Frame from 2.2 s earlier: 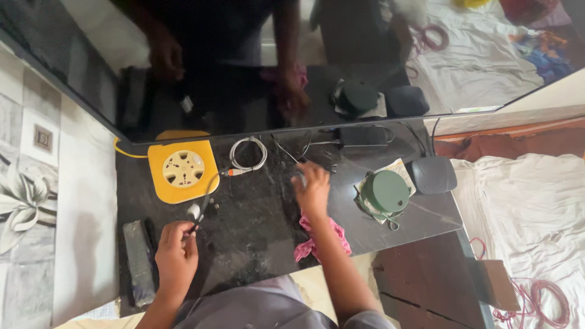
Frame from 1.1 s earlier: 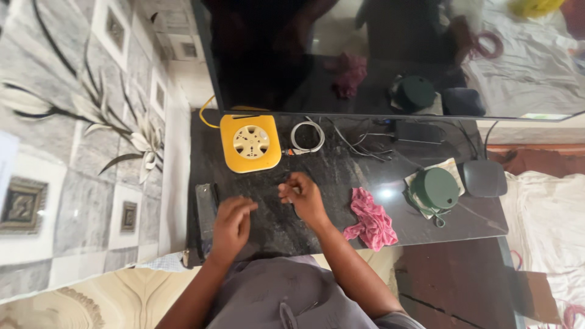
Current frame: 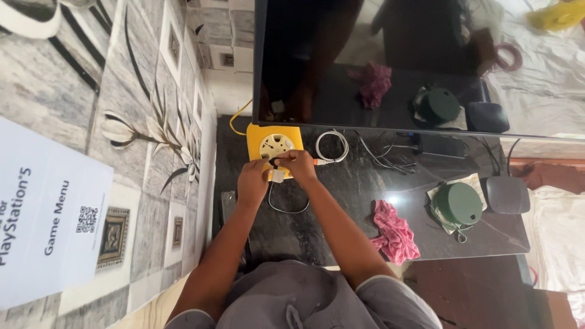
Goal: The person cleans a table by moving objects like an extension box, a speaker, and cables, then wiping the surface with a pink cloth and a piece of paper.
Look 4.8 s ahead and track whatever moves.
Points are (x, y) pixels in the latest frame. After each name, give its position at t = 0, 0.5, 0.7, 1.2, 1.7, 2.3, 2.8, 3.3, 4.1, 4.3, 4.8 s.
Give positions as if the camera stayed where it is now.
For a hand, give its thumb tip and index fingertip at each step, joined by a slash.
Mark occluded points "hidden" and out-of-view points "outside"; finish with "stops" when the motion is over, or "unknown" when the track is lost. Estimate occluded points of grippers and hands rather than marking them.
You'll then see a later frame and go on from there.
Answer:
yellow extension box: (276, 149) (273, 148) (275, 148) (274, 150) (274, 148) (246, 144) stops
black power cord with plug: (297, 211) (297, 214) (292, 212) (297, 214) (291, 210) (281, 199) (297, 179) (300, 170) (312, 192) stops
coiled white cable: (332, 147) (332, 147) (332, 147) (332, 147) (332, 147) (334, 145) (345, 156) (341, 166) (344, 173) (344, 173) (329, 176)
left hand: (268, 171)/(267, 158) (275, 166)/(267, 160) (275, 165)/(267, 161) (267, 172)/(267, 159) (267, 180)/(264, 155) (230, 161)/(229, 146) (295, 196)/(288, 184) (291, 178)/(287, 163) (271, 182)/(269, 167) (250, 183)/(241, 164) (263, 203)/(264, 188)
right hand: (277, 163)/(279, 159) (277, 167)/(279, 159) (277, 165)/(277, 158) (276, 166)/(278, 158) (272, 166)/(276, 160) (314, 174)/(317, 161) (346, 178)/(344, 167) (340, 198)/(341, 177) (347, 199)/(347, 185) (347, 197)/(346, 182) (359, 237)/(366, 218)

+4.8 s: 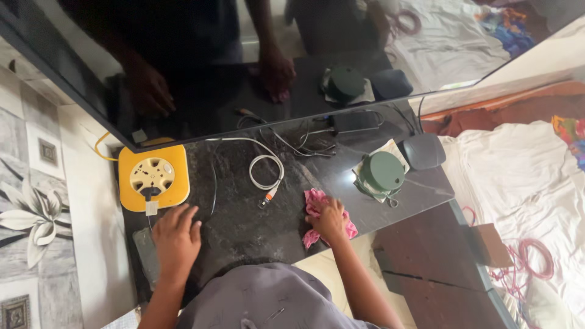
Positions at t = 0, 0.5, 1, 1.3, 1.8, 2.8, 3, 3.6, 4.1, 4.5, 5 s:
coiled white cable: (266, 172) (270, 170) (251, 143) (233, 134) (236, 140) (245, 154) stops
pink cloth: (327, 218) (278, 242) (260, 203) (254, 142) (289, 184) (324, 202) stops
thin black adapter cable: (308, 148) (308, 148) (308, 148) (308, 148) (308, 148) (308, 148) (308, 148) (314, 136) (312, 141) (308, 146) (305, 145)
left hand: (197, 221)/(192, 207) (277, 203)/(275, 183) (253, 161)/(248, 154) (236, 153)/(231, 142) (243, 161)/(238, 152) (295, 162)/(297, 150) (302, 173)/(314, 161) (306, 145)/(311, 134) (307, 153)/(311, 144) (305, 160)/(306, 160) (284, 183)/(294, 173)
right hand: (309, 222)/(312, 202) (261, 258)/(249, 243) (248, 218)/(236, 207) (220, 150)/(217, 138) (279, 202)/(278, 181) (310, 216)/(312, 198) (309, 216)/(313, 197) (309, 216)/(313, 198) (309, 216)/(314, 196) (310, 216)/(315, 196) (307, 212)/(312, 195)

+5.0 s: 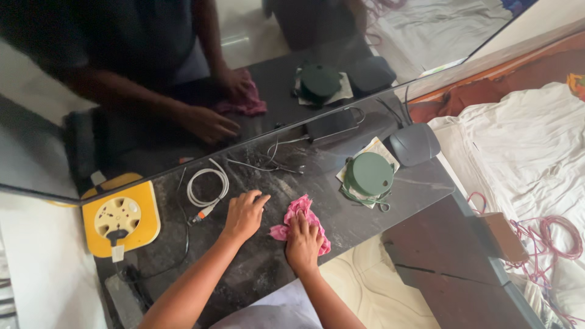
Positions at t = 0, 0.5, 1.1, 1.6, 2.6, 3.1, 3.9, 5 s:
black power cord with plug: (186, 251) (148, 233) (127, 251) (113, 265) (147, 244) (139, 230) (130, 232) (154, 249)
pink cloth: (301, 225) (292, 239) stops
thin black adapter cable: (276, 164) (278, 162) (275, 162) (268, 155) (275, 155) (267, 156) (270, 159) (272, 168)
left hand: (261, 209)/(269, 195) (194, 229)/(182, 213) (185, 235)/(176, 221) (185, 232)/(177, 218) (190, 241)/(187, 225) (184, 233)/(178, 217) (192, 231)/(177, 216) (205, 231)/(210, 229)
right hand: (291, 235)/(294, 215) (281, 174)/(283, 160) (275, 174)/(282, 166) (262, 165)/(269, 162) (288, 153)/(281, 148) (279, 160)/(274, 150) (277, 175)/(281, 157) (277, 176)/(288, 159)

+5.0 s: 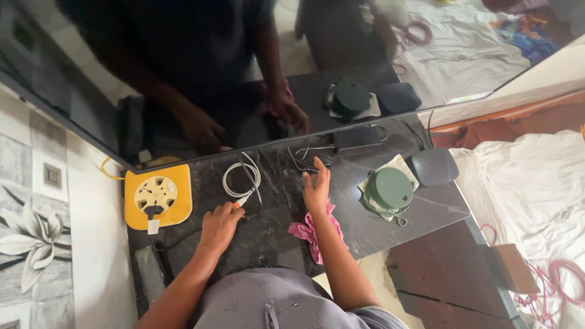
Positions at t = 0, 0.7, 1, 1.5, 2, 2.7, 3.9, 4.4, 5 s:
black power cord with plug: (253, 185) (273, 192) (278, 193) (279, 193) (310, 206) (309, 264) (262, 243) (249, 232) (255, 233)
left hand: (235, 216)/(240, 214) (270, 201)/(280, 191) (269, 194)/(278, 201) (262, 202)/(272, 209) (296, 217)/(302, 209) (284, 231)/(284, 242) (220, 240)/(217, 222) (164, 217)/(135, 213) (171, 220)/(150, 214)
right hand: (305, 174)/(317, 159) (289, 162)/(286, 162) (285, 198)/(282, 188) (298, 184)/(297, 178) (324, 191)/(325, 181) (330, 176)/(331, 170) (307, 196)/(313, 186) (263, 239)/(258, 228) (270, 251)/(264, 237)

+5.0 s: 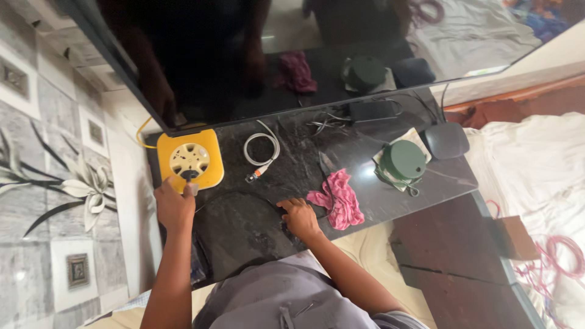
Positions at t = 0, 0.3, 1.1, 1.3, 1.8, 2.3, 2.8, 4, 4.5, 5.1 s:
black power cord with plug: (270, 202) (277, 208) (290, 220) (290, 220) (286, 216) (285, 212) (292, 194) (333, 135) (330, 135) (337, 166)
left hand: (189, 186)/(169, 180) (199, 197)/(182, 185) (250, 219)/(247, 203) (251, 225)/(250, 209) (251, 220)/(252, 206) (232, 222)/(232, 208) (227, 230)/(221, 212) (317, 143)/(314, 144) (316, 133)/(324, 128) (313, 125)/(311, 115)
right hand: (285, 219)/(279, 206) (289, 217)/(287, 212) (326, 213)/(323, 207) (335, 215)/(333, 211) (329, 217)/(328, 211) (313, 219)/(313, 214) (350, 186)/(350, 182) (339, 171)/(344, 156) (330, 144)/(329, 142) (344, 152)/(345, 149)

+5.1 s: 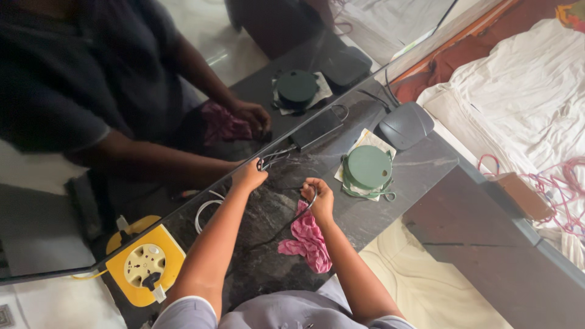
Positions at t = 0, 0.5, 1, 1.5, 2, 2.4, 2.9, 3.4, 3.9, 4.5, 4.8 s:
black power cord with plug: (306, 203) (308, 201) (295, 177) (295, 186) (294, 184) (290, 182) (288, 186) (291, 184) (288, 183) (297, 172) (299, 172)
thin black adapter cable: (270, 160) (274, 170) (273, 177) (277, 180) (277, 175) (277, 179) (275, 174) stops
left hand: (264, 172)/(259, 161) (270, 174)/(270, 172) (273, 180)/(278, 181) (275, 178)/(282, 181) (280, 191)/(281, 177) (268, 173)/(274, 160) (283, 203)/(282, 177) (284, 197)/(280, 188) (288, 192)/(283, 185) (290, 183)/(289, 179) (291, 185)/(292, 179)
right hand: (307, 186)/(307, 182) (305, 178)/(305, 174) (304, 168)/(304, 162) (307, 176)/(313, 175) (302, 177)/(310, 172) (296, 184)/(305, 171) (302, 180)/(308, 168) (307, 179)/(308, 170) (292, 179)/(296, 173) (306, 180)/(311, 177) (307, 178)/(314, 168)

